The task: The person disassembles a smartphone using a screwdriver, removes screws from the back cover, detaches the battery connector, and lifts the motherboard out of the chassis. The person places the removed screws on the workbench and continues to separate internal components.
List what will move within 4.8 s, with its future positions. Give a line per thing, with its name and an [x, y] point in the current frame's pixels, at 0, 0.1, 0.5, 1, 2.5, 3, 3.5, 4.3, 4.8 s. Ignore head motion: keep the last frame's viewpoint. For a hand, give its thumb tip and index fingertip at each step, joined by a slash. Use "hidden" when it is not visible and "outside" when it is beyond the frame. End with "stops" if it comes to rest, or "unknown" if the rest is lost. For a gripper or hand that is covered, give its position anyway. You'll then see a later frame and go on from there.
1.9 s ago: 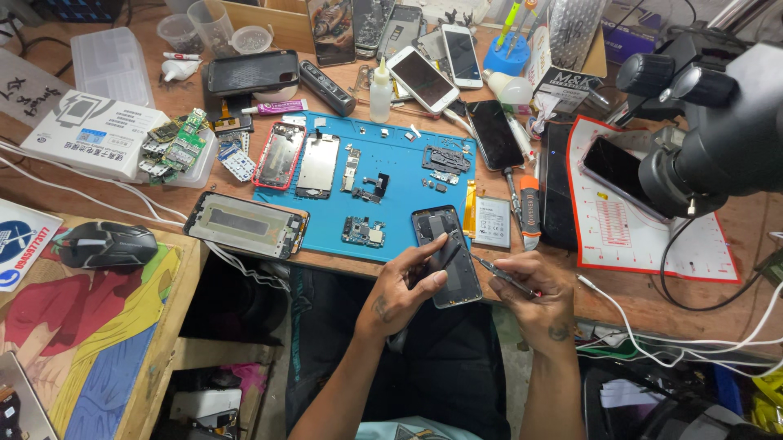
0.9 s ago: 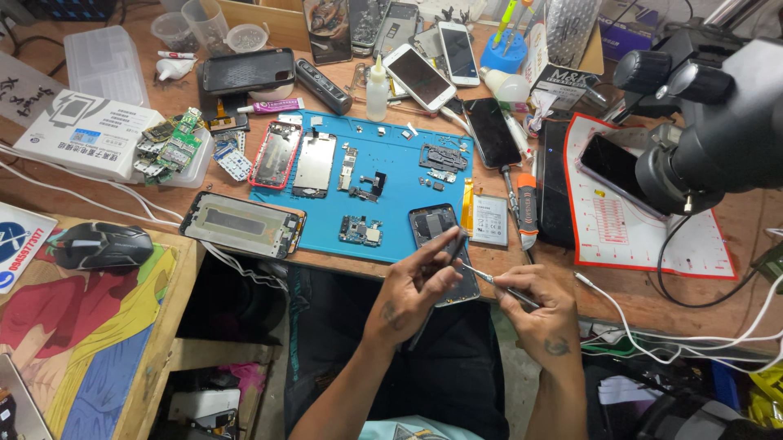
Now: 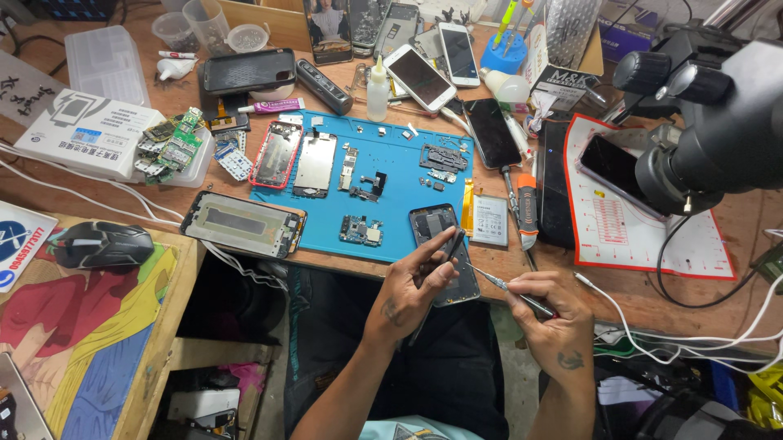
right hand: [509, 296]/[512, 287] [508, 296]/[512, 288] [508, 296]/[515, 289] [510, 295]/[515, 288] [506, 282]/[514, 278] [497, 289]/[504, 272] [500, 288]/[513, 270] [497, 286]/[505, 275] [515, 274]/[501, 273]

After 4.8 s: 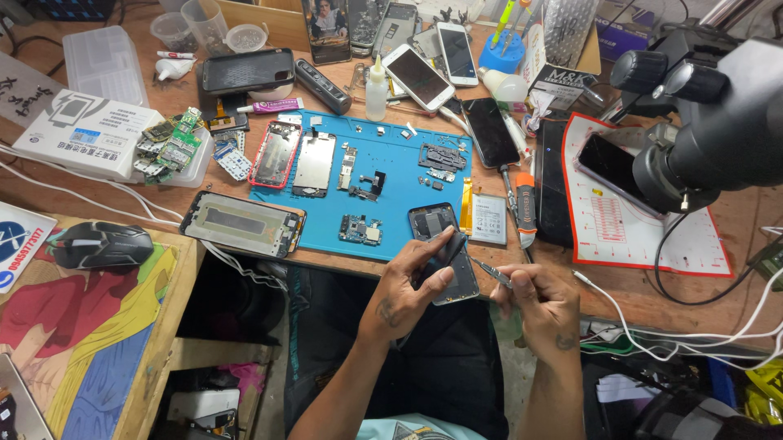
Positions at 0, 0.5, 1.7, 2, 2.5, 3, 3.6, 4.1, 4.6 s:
opened smartphone chassis with battery: [431, 280] [432, 278] [447, 272] [419, 273] [408, 269] [412, 272] [412, 272] [412, 271] [403, 271]
precision screwdriver with red cap: [507, 281] [509, 279] [513, 291] [534, 272] [515, 242] [514, 245] stops
left hand: [451, 272]/[449, 231] [452, 271]/[447, 230] [469, 253]/[461, 217] [419, 243]/[436, 216] [386, 240]/[435, 236] [393, 240]/[436, 239] [393, 241]/[438, 242] [395, 242]/[437, 241] [377, 245]/[429, 245]
right hand: [514, 273]/[500, 271] [499, 278]/[502, 268] [502, 294]/[504, 279] [528, 272]/[531, 261] [514, 263]/[511, 247] [474, 248]/[478, 229] [445, 239]/[443, 223] [448, 235]/[449, 222] [479, 231]/[477, 222]

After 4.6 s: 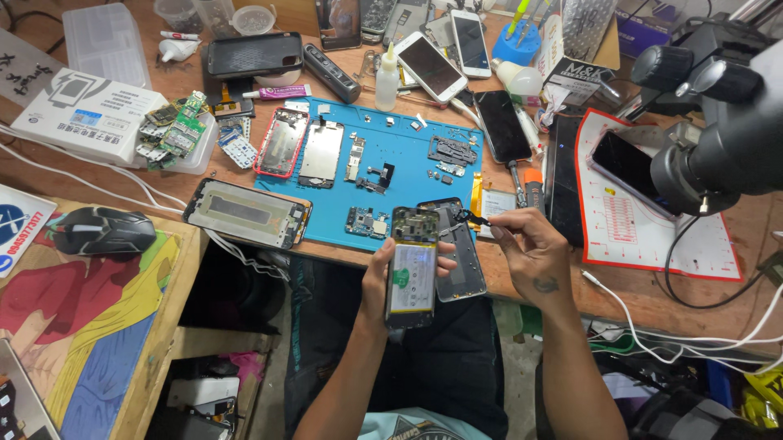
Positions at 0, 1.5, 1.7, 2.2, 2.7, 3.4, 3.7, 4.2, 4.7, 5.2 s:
opened smartphone chassis with battery: [412, 266] [397, 284] [397, 285] [408, 271] [414, 257] [415, 260] stops
phone motherboard: [415, 226] [398, 244] [399, 244] [410, 228] [422, 217] [423, 219] [424, 220] stops
small black and silver connector bracket: [461, 221] [433, 234] [434, 234] [449, 227] hidden hidden hidden hidden hidden hidden
left hand: [387, 240]/[440, 241] [373, 259]/[418, 255] [374, 259]/[418, 253] [380, 240]/[432, 239] [389, 229]/[439, 237] [395, 235]/[431, 233] [396, 232]/[433, 235] [403, 237]/[442, 241] stops
right hand: [493, 229]/[491, 220] [417, 205]/[414, 193] [416, 211]/[413, 194] [472, 221]/[475, 203] [443, 244]/[447, 232] [432, 246]/[431, 233] [432, 245]/[433, 235] [434, 253]/[442, 242] stops

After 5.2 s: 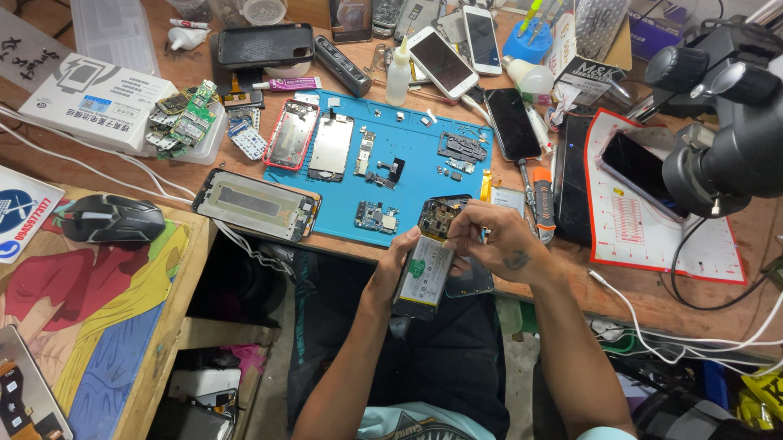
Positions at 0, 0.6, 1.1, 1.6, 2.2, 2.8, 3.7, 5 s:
left hand: [413, 231]/[452, 237] [406, 228]/[446, 231] [410, 229]/[448, 239] [411, 229]/[440, 238] [411, 228]/[439, 240] [414, 229]/[443, 236] [410, 228]/[439, 238] [402, 226]/[432, 233]
right hand: [449, 247]/[456, 240] [457, 246]/[458, 233] [452, 247]/[459, 241] [449, 244]/[454, 236] [438, 246]/[434, 228] [435, 242]/[439, 229] [435, 247]/[436, 233] [448, 254]/[444, 239]

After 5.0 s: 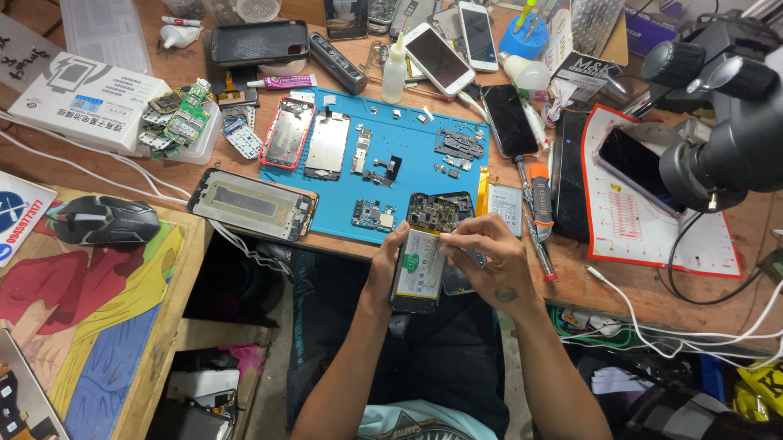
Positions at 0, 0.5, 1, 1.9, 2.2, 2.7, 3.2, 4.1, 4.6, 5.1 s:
left hand: [398, 225]/[429, 233] [401, 227]/[445, 224] [402, 228]/[441, 228] [404, 230]/[446, 229] [403, 228]/[446, 228] [396, 226]/[445, 224] [392, 227]/[438, 222] [401, 235]/[443, 219] [412, 241]/[439, 208] [403, 236]/[437, 216]
right hand: [445, 254]/[441, 239] [466, 221]/[467, 204] [451, 234]/[455, 225] [457, 233]/[458, 234] [463, 234]/[461, 234] [458, 232]/[458, 232] [458, 239]/[455, 239] [454, 210]/[455, 205] [447, 204]/[454, 205] [449, 204]/[456, 209]

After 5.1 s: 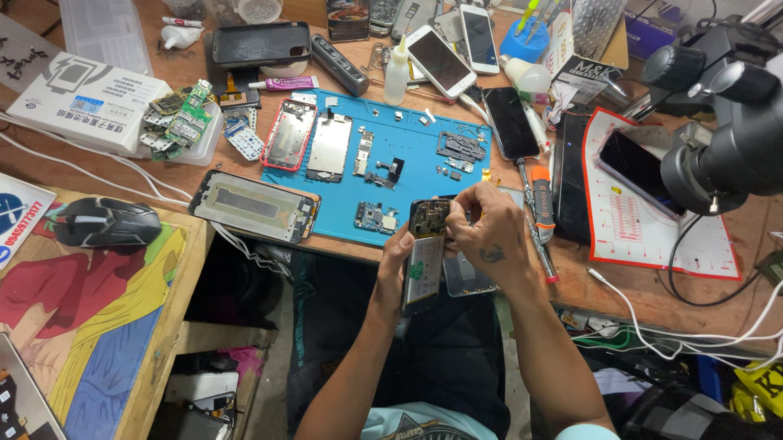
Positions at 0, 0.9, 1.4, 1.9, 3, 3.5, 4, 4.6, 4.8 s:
phone motherboard: [429, 219] [433, 220] [442, 208] [473, 196] [457, 204] stops
left hand: [409, 237]/[442, 217] [402, 230]/[445, 224] [400, 229]/[446, 226] [388, 228]/[440, 222] [390, 232]/[442, 225] [392, 232]/[444, 226] [395, 232]/[444, 226] [398, 226]/[437, 217] [397, 222]/[443, 222]
right hand: [454, 206]/[461, 210] [451, 228]/[456, 205] [461, 215]/[462, 207] [494, 201]/[496, 191] [474, 200]/[474, 188] [474, 196]/[471, 189] [471, 198]/[468, 191] [465, 213]/[471, 193] [464, 216]/[471, 193]

